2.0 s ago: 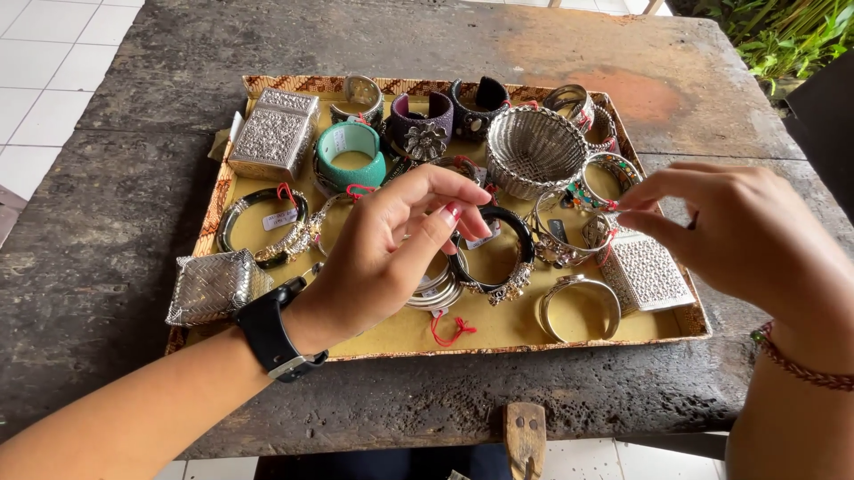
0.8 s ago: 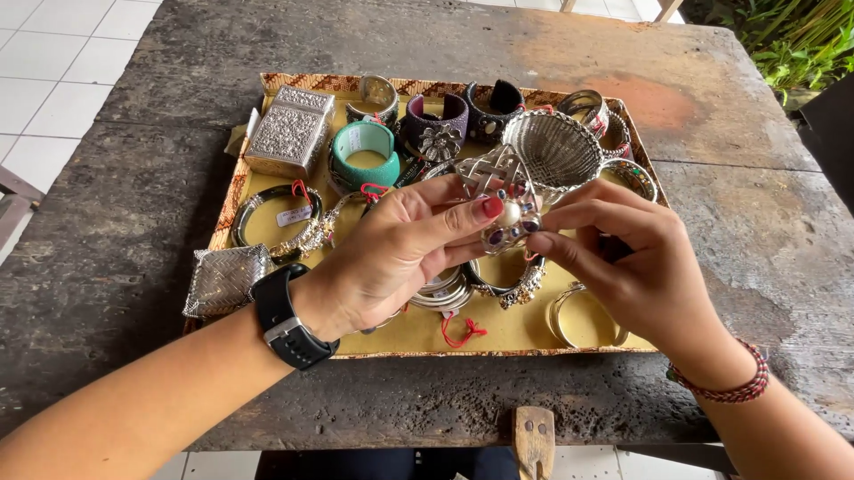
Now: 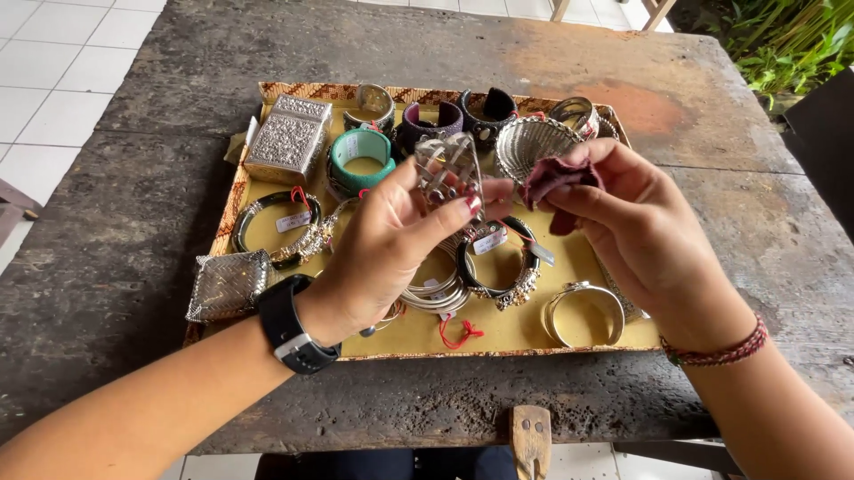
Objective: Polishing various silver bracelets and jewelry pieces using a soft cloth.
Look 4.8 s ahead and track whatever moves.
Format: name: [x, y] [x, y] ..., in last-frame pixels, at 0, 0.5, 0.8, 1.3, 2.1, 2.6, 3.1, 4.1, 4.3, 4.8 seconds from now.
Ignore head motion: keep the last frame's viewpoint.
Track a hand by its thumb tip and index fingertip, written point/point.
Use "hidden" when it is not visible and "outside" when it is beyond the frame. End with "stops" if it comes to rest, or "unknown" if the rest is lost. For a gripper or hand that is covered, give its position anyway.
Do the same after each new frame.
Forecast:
silver lattice cuff bracelet: [448, 173] [450, 178] [462, 186] [502, 208] [500, 206] [493, 212] [489, 216] [505, 226] [507, 229] [492, 205]
maroon polishing cloth: [558, 187] [550, 193] [547, 190] [556, 207] [537, 235] [531, 235] [542, 223] [562, 222] [564, 217] [564, 179]
left hand: [467, 211]/[459, 196] [471, 214]/[470, 178] [481, 218]/[489, 186] [507, 262]/[504, 254] [503, 271]/[496, 267] [500, 273]/[471, 282] [512, 281]/[512, 259] [504, 285]/[506, 276] [507, 291]/[506, 275] [495, 262]/[478, 265]
right hand: [561, 194]/[567, 171] [551, 202]/[561, 195] [557, 198]/[539, 174] [566, 183]/[548, 212] [518, 247]/[511, 240] [511, 257]/[508, 233] [533, 235]/[506, 232] [534, 237]/[540, 245] [555, 214]/[547, 247] [553, 218]/[537, 193]

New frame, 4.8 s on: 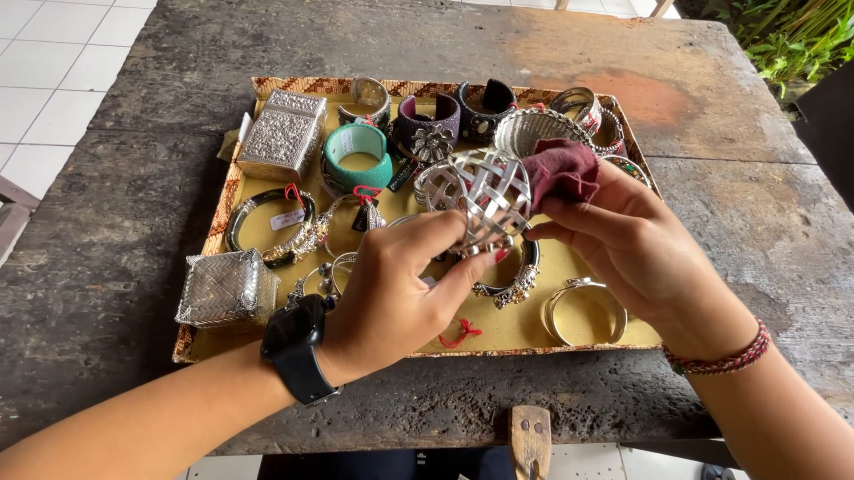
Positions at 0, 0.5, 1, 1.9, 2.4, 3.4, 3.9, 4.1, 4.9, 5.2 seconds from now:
silver lattice cuff bracelet: [483, 200] [492, 207] [486, 211] [493, 209] [481, 225] [489, 237] [490, 229] [487, 233] [497, 242] [486, 221]
maroon polishing cloth: [560, 172] [558, 187] [547, 188] [551, 219] [539, 232] [535, 236] [556, 229] [550, 234] [553, 238] [549, 198]
left hand: [487, 259]/[469, 263] [494, 263]/[474, 259] [497, 264]/[488, 245] [488, 269]/[493, 272] [501, 281]/[487, 268] [492, 282]/[499, 273] [497, 284]/[478, 276] [486, 278]/[480, 285] [489, 279]/[472, 303] [500, 272]/[470, 288]
right hand: [549, 213]/[533, 187] [586, 178]/[539, 167] [587, 217]/[555, 205] [537, 251]/[512, 229] [528, 261]/[507, 214] [504, 268]/[513, 270] [520, 263]/[508, 227] [505, 264]/[519, 271] [534, 222]/[527, 266] [566, 180]/[543, 167]

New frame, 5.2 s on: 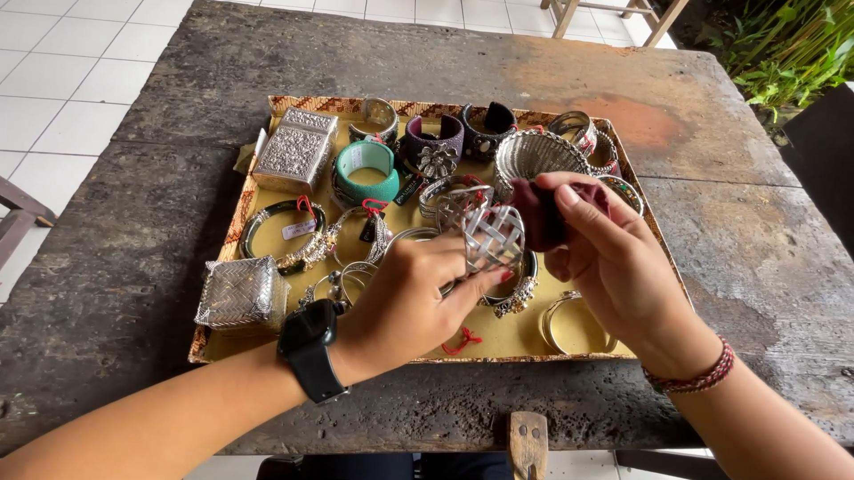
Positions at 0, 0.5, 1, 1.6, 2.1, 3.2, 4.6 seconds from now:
silver lattice cuff bracelet: [488, 233] [478, 224] [503, 254] [480, 233] [489, 256] [492, 228] [496, 242]
maroon polishing cloth: [547, 213] [548, 202] [550, 222] [495, 267] [518, 276] [561, 233] [548, 241]
left hand: [501, 282]/[473, 296] [493, 264]/[493, 266] [506, 294]/[488, 300] [507, 300]/[494, 299] [517, 322]/[515, 301] [505, 281]/[504, 276] [510, 290]/[471, 300]
right hand: [564, 198]/[542, 185] [573, 195]/[548, 194] [585, 208]/[579, 193] [505, 300]/[505, 250] [527, 262]/[509, 278] [559, 234]/[539, 195] [591, 228]/[576, 244]

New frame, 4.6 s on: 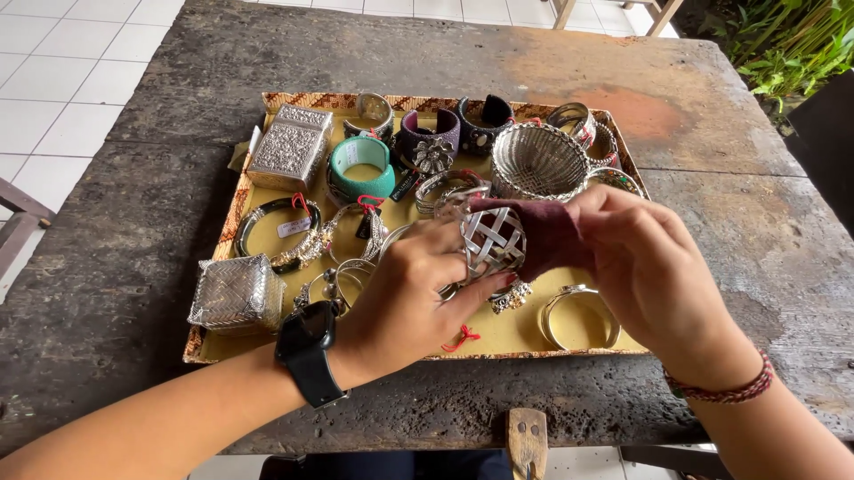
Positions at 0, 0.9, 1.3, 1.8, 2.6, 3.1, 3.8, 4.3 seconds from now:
silver lattice cuff bracelet: [491, 236] [485, 231] [485, 245] [491, 246] [498, 248] [498, 237] [464, 202] [470, 211]
maroon polishing cloth: [544, 235] [517, 269] [511, 291] [512, 296] [523, 279] [539, 237] [544, 212] [529, 255]
left hand: [506, 285]/[468, 295] [499, 289]/[492, 294] [505, 304]/[501, 306] [503, 307]/[494, 313] [514, 310]/[493, 312] [515, 288]/[478, 291] [483, 244]/[491, 240] [489, 253]/[497, 258]
right hand: [588, 221]/[572, 237] [540, 269]/[521, 269] [517, 288]/[532, 309] [516, 299]/[536, 308] [536, 285]/[516, 269] [538, 228]/[514, 221] [581, 193]/[530, 188] [532, 244]/[520, 246]

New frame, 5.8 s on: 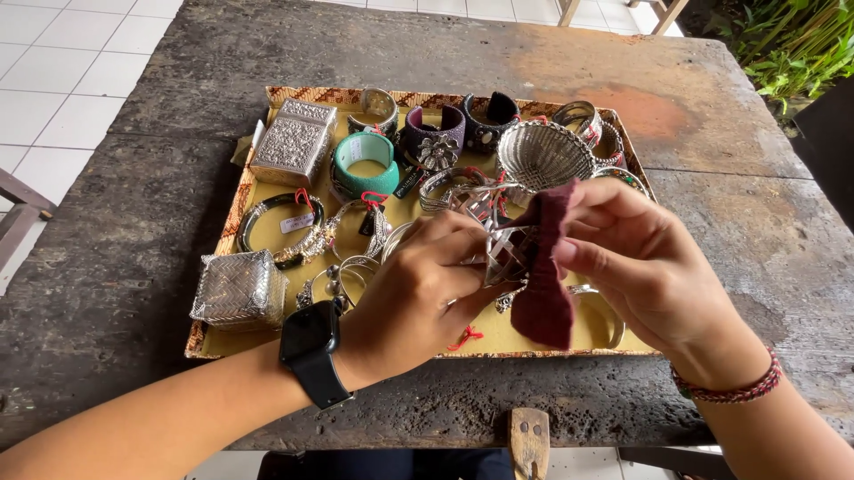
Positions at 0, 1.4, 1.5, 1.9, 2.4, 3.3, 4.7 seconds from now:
silver lattice cuff bracelet: [499, 240] [504, 253] [502, 254] [491, 246] [491, 245] [507, 261] [502, 245]
maroon polishing cloth: [547, 267] [538, 287] [530, 287] [536, 288] [525, 291] [542, 287] [538, 258]
left hand: [511, 289]/[505, 279] [527, 317]/[515, 309] [517, 308]/[511, 308] [513, 305]/[501, 316] [516, 304]/[516, 291] [524, 321]/[516, 308] [511, 295]/[502, 299]
right hand: [563, 259]/[563, 211] [545, 292]/[521, 289] [531, 307]/[511, 276] [534, 274]/[530, 313] [523, 287]/[519, 307] [548, 292]/[530, 312] [538, 288]/[509, 225]

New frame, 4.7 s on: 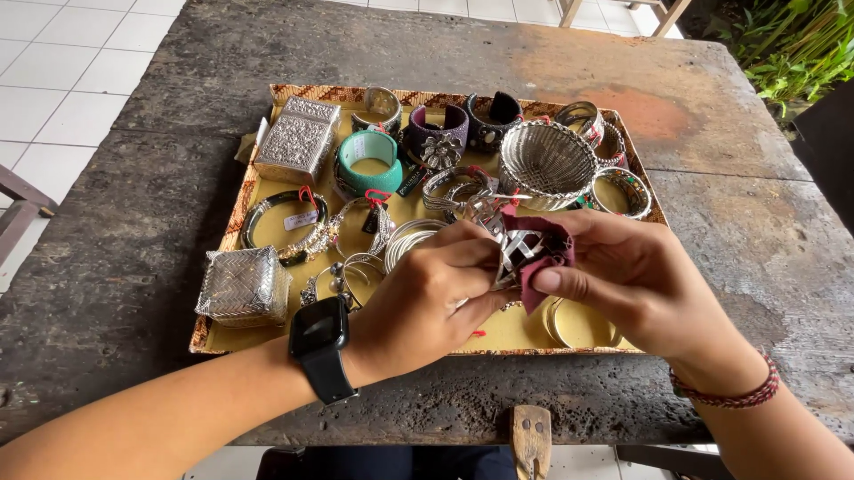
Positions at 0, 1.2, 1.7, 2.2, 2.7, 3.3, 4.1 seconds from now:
silver lattice cuff bracelet: [507, 243] [505, 235] [523, 247] [484, 213] [490, 221] [497, 226] [491, 235]
maroon polishing cloth: [543, 256] [541, 246] [571, 219] [569, 214] [558, 235] [561, 229] [526, 254]
left hand: [515, 293]/[506, 296] [520, 291]/[515, 287] [528, 296]/[531, 279] [494, 253]/[500, 249] [505, 262]/[483, 273] [506, 273]/[492, 270] [517, 296]/[500, 299]
right hand: [543, 286]/[514, 223] [533, 273]/[512, 238] [590, 197]/[563, 203] [595, 229]/[579, 248] [576, 216]/[572, 215] [596, 235]/[590, 237] [532, 280]/[534, 234]

